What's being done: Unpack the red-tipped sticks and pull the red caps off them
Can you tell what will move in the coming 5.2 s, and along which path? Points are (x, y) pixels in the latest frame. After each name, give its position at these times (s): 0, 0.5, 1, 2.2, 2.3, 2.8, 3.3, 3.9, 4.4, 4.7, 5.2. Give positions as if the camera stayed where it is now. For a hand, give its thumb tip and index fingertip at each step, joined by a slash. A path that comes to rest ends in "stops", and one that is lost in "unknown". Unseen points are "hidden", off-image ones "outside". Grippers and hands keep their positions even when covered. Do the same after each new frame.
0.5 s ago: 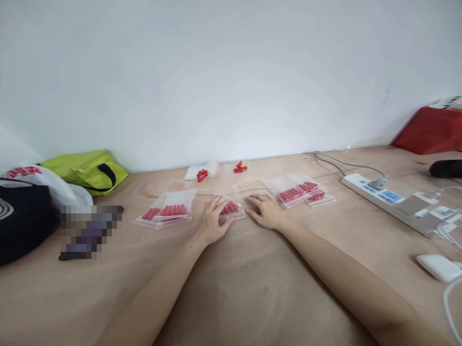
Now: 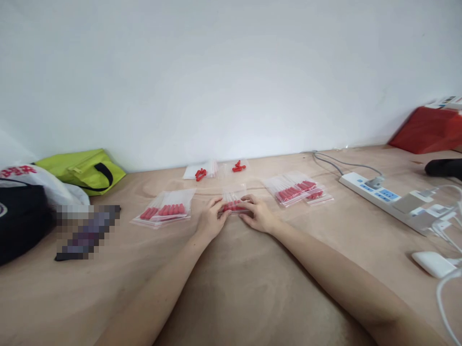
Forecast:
left hand: (229, 210)/(230, 204) (236, 216)/(236, 205) (232, 211)/(232, 214) (232, 214)/(236, 216) (233, 215)/(236, 217) (233, 213)/(237, 215) (231, 212)/(237, 214) (231, 216)/(227, 200) (233, 220)/(236, 209) (232, 217)/(234, 207) (232, 219)/(232, 207)
right hand: (242, 217)/(235, 206) (246, 203)/(245, 199) (239, 214)/(239, 208) (235, 210)/(235, 212) (235, 212)/(234, 213) (238, 211)/(237, 214) (236, 211)/(235, 214) (240, 209)/(233, 210) (248, 208)/(253, 208) (245, 214)/(245, 211) (248, 209)/(243, 199)

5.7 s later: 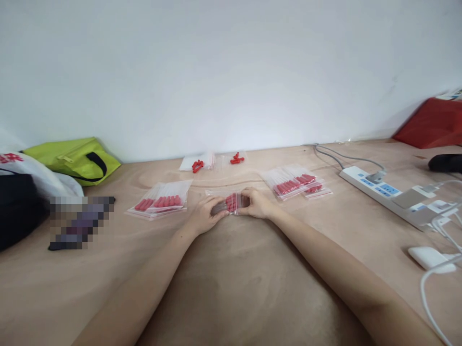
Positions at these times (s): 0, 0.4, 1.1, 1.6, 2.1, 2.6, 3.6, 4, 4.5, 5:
bunch of red-tipped sticks: hidden (234, 202) (253, 192) (263, 189) (249, 192) stops
pair of red-tipped sticks: hidden hidden (229, 201) (228, 198) (228, 198) (232, 202) (231, 201) (231, 202) (233, 203) (239, 203)
right hand: (235, 213)/(233, 199) (235, 212)/(237, 204) (253, 193)/(258, 188) (263, 195)/(260, 191) (253, 202)/(255, 195) (244, 198)/(242, 196) (247, 199)/(249, 197) (239, 199)/(240, 196) (238, 208)/(238, 201) (243, 206)/(244, 204)

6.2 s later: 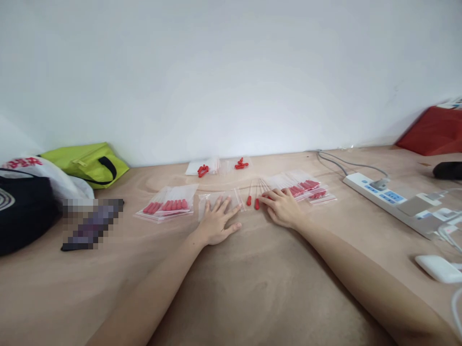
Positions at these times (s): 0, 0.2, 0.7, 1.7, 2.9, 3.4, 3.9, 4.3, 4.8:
clear zip bag: (220, 203) (220, 203) (225, 205) (184, 193) (220, 199) (194, 193) (183, 197) stops
clear zip bag: (178, 199) (178, 199) (178, 199) (179, 203) (222, 206) (221, 209) (228, 206) (232, 203) (232, 202)
left hand: (240, 225)/(242, 206) (226, 208)/(225, 195) (222, 207)/(214, 206) (185, 202)/(178, 200) (220, 203)/(215, 202) (190, 194)/(188, 187) (223, 215)/(221, 211) (232, 216)/(235, 215) (229, 214)/(229, 218)
right hand: (268, 206)/(259, 201) (262, 205)/(259, 201) (259, 210)/(255, 209) (259, 210)/(255, 209) (241, 212)/(238, 207) (235, 214)/(233, 217) (243, 209)/(239, 210) (244, 210)/(243, 211) (240, 216)/(236, 215)

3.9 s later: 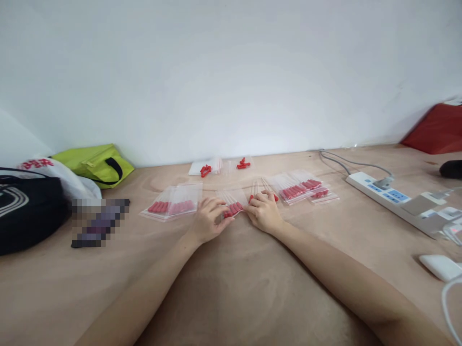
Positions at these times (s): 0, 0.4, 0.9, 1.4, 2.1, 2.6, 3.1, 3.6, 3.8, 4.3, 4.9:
clear zip bag: (230, 205) (235, 202) (234, 201) (234, 201) (231, 200) (231, 200) (233, 224) (228, 219) (227, 217) (225, 218) (225, 220)
left hand: (226, 214)/(224, 210) (235, 214)/(238, 214) (232, 213)/(232, 216) (232, 214)/(231, 217) (233, 213)/(234, 215) (232, 212)/(235, 217) (229, 215)/(230, 199) (237, 234)/(239, 211) (235, 228)/(235, 208) (235, 229)/(234, 209) (231, 231)/(231, 212)
right hand: (246, 208)/(242, 209) (247, 209)/(245, 210) (242, 215)/(239, 214) (242, 215)/(236, 215) (238, 213)/(235, 215) (236, 214)/(236, 218) (250, 221)/(249, 226) (247, 222)/(241, 217) (247, 221)/(237, 207) (239, 232)/(239, 219) (242, 225)/(241, 221)

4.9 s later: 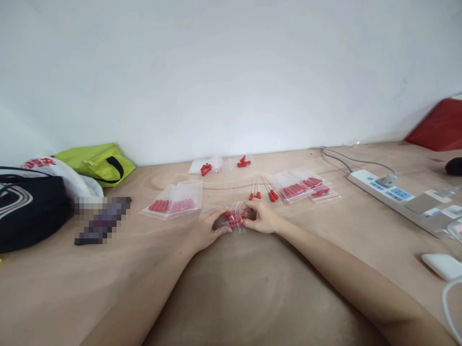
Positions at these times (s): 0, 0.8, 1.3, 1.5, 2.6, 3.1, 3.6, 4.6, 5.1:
bunch of red-tipped sticks: (239, 216) (262, 200) (269, 183) (264, 187) (265, 191) (264, 194) (265, 190) stops
pair of red-tipped sticks: hidden (230, 216) (229, 214) (230, 214) (230, 214) (230, 214) (235, 218) (266, 187) (243, 190)
left hand: (231, 229)/(231, 210) (231, 229)/(230, 210) (231, 227)/(228, 207) (232, 227)/(228, 208) (232, 227)/(230, 209) (231, 227)/(230, 210) (232, 224)/(235, 211) (233, 231)/(244, 223) (235, 234)/(246, 225)
right hand: (242, 223)/(241, 219) (266, 203)/(264, 197) (271, 188)/(265, 186) (267, 195)/(261, 196) (262, 192)/(267, 192) (264, 192)/(267, 192) (239, 224)/(242, 217) (272, 184)/(270, 180) (248, 200)/(237, 196)

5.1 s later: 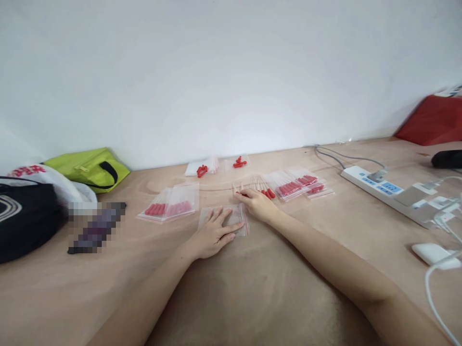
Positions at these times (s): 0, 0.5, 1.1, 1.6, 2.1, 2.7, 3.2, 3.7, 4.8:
clear zip bag: (224, 220) (213, 219) (216, 218) (216, 219) (207, 211) (182, 197) (181, 197) hidden hidden
zip bag of red-tipped sticks: (180, 206) (180, 206) (180, 206) (180, 206) (180, 206) (180, 206) (176, 204) (184, 184) (215, 203)
left hand: (233, 235)/(243, 225) (223, 235)/(229, 220) (219, 219)/(220, 209) (223, 220)/(225, 208) (199, 201)/(194, 196) (166, 201)/(158, 201) (162, 193)/(159, 200) (168, 185)/(173, 178) (197, 201)/(198, 194)
right hand: (245, 200)/(234, 197) (246, 205)/(240, 204) (247, 208)/(238, 204) (239, 220)/(237, 215) (241, 216)/(238, 216) (240, 217)/(238, 217) (240, 217)/(239, 217) (241, 217)/(238, 217) (232, 208)/(234, 210)

